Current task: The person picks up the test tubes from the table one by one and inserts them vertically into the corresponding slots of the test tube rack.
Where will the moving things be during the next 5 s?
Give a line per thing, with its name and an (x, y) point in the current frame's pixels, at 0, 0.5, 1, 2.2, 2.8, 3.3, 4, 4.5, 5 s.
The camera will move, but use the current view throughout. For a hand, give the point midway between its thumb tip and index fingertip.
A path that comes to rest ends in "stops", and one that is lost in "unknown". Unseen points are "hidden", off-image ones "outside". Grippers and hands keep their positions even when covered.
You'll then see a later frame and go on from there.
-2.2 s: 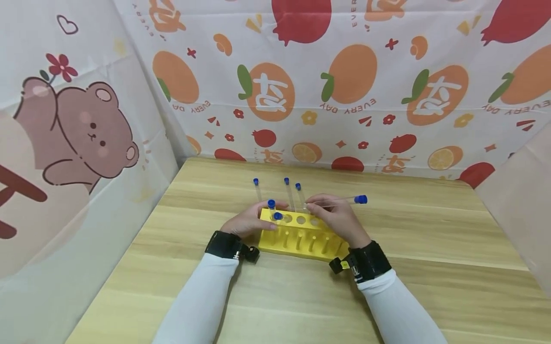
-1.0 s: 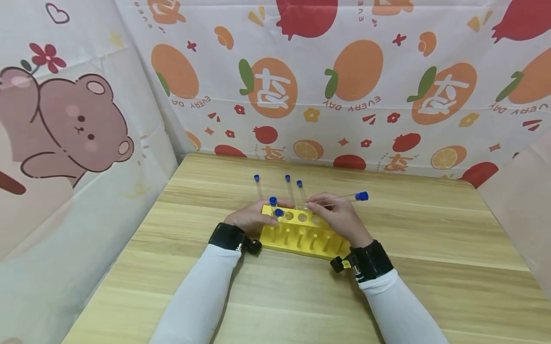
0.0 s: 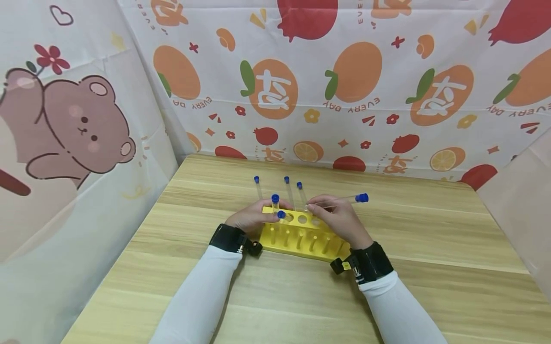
clear test tube with blue cap: (337, 203) (333, 203) (328, 205) (328, 204) (325, 204) stops
clear test tube with blue cap: (284, 216) (285, 216) (284, 216) (283, 203) (283, 205) (283, 206) stops
right hand: (294, 207) (292, 210) (290, 215) (291, 214) (288, 217) stops

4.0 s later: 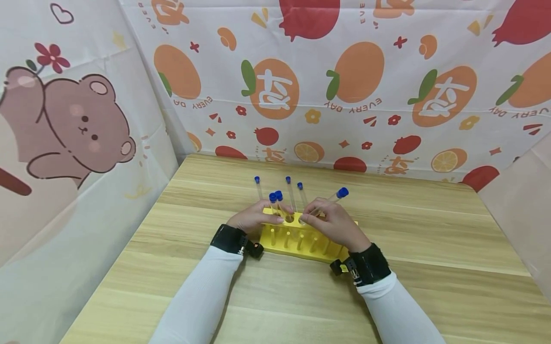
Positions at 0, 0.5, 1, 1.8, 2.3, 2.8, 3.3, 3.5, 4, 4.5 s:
clear test tube with blue cap: (324, 205) (324, 205) (324, 206) (322, 205) (320, 204) (317, 205) (315, 208) stops

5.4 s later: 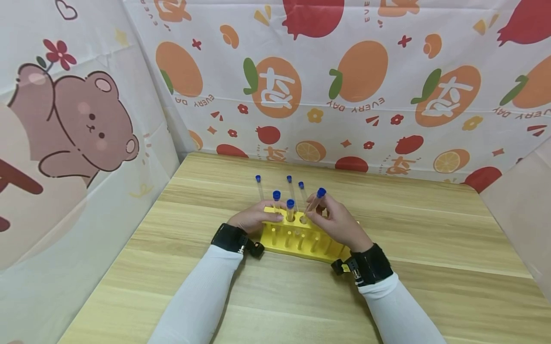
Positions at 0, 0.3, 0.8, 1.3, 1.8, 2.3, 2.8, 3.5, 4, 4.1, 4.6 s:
clear test tube with blue cap: (313, 206) (311, 208) (310, 209) (308, 212) (308, 211) (308, 213) (308, 214) (307, 211) (304, 217) stops

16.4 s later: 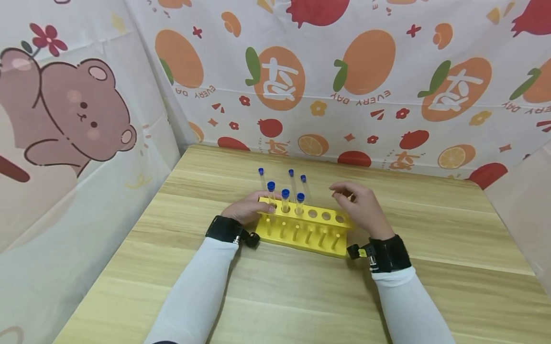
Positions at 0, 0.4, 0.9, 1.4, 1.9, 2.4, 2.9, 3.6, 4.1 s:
clear test tube with blue cap: (307, 191) (307, 191) (307, 191) (307, 191) (307, 191) (305, 194) (323, 192) (351, 180) (360, 171)
right hand: (318, 192) (322, 202) (305, 217) (303, 218) (302, 216) (301, 217) (315, 212) (335, 192) (333, 180)

